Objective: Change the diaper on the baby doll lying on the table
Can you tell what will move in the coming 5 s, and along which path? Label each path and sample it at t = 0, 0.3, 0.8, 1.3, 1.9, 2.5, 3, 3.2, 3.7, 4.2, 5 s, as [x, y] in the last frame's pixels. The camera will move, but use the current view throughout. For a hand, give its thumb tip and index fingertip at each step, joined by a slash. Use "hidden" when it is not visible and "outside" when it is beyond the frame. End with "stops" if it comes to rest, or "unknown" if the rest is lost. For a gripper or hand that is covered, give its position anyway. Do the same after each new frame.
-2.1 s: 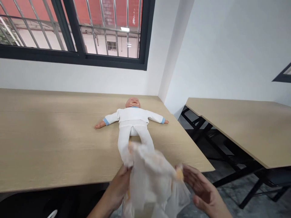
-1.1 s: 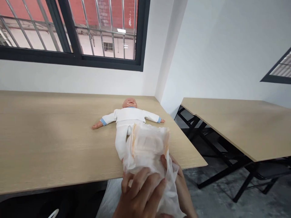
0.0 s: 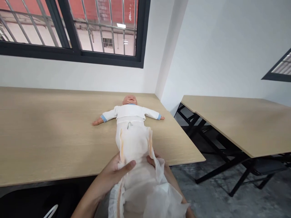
white diaper with orange trim: [140, 176] [128, 169] [122, 168] [125, 180] [125, 178] [120, 175] [121, 173] [125, 175] [123, 176] [123, 176] [132, 182]
left hand: [132, 152]/[131, 146] [113, 145]/[114, 143] [106, 145]/[107, 143] [133, 168]/[132, 152] [117, 160]/[117, 156] [107, 155]/[105, 148] [119, 146]/[119, 138] [117, 145]/[118, 139] [126, 148]/[125, 151] [124, 148]/[120, 151] [137, 170]/[132, 160]

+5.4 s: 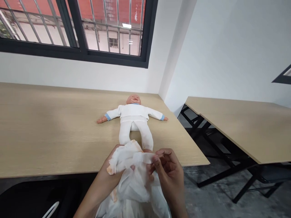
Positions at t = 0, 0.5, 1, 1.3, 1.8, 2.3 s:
white diaper with orange trim: [133, 182] [134, 178] [134, 178] [138, 176] [150, 175] [139, 178]
left hand: [136, 165]/[131, 150] [127, 150]/[128, 144] [126, 142]/[126, 139] [128, 151]/[129, 142] [116, 160]/[111, 153] [125, 157]/[125, 156]
right hand: [154, 155]/[156, 157] [166, 142]/[166, 141] [148, 197]/[146, 157] [153, 159]/[153, 151] [166, 154]/[164, 148] unknown

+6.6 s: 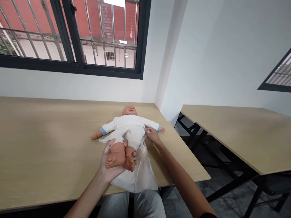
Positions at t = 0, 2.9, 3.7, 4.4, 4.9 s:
white diaper with orange trim: [140, 170] [119, 173] [117, 171] stops
left hand: [119, 137]/[130, 139] [119, 154]/[121, 153] [120, 151]/[125, 140] [121, 145]/[123, 132] [120, 136]/[122, 131]
right hand: [143, 132]/[144, 132] [143, 153]/[140, 153] [146, 157]/[141, 154] stops

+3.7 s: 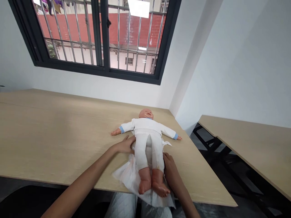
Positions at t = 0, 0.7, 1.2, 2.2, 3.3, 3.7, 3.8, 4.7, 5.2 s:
white diaper with orange trim: [132, 171] [133, 169] [133, 169] [133, 170] [133, 168] [135, 168] [135, 167] [149, 168] [153, 167]
left hand: [136, 152]/[141, 142] [137, 147]/[139, 134] [137, 137]/[139, 132] [138, 144]/[141, 144] [138, 141]/[141, 139] [136, 141]/[140, 139] [135, 139]/[139, 138] [130, 155]/[139, 145] [148, 197]/[152, 185]
right hand: [162, 163]/[156, 159] [162, 164]/[157, 160] [163, 165]/[156, 160] [163, 165]/[157, 161] [162, 163]/[156, 158] [163, 151]/[158, 152] [167, 151]/[163, 149] [170, 165]/[175, 149] [173, 158]/[180, 145]

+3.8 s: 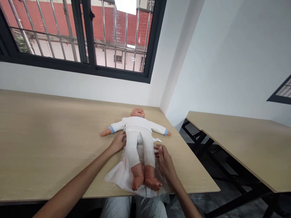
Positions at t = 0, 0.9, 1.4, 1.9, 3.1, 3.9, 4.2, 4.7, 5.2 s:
white diaper with orange trim: [127, 168] [142, 167] [145, 166] [146, 165] [139, 138] [139, 139] [139, 139] [138, 139] [139, 142]
left hand: [127, 139]/[131, 138] [122, 157]/[130, 145] [142, 198]/[145, 185] [138, 179]/[142, 184] [156, 144]/[156, 137] [153, 143]/[152, 138] [152, 144]/[152, 139] [152, 146]/[152, 141] [149, 138]/[149, 134]
right hand: [158, 148]/[154, 147] [161, 162]/[166, 145] [164, 155]/[170, 141] [165, 159]/[164, 147] [148, 131]/[149, 128] [160, 135]/[160, 138] [152, 130]/[153, 134] [147, 132]/[148, 129] [153, 126]/[153, 125]

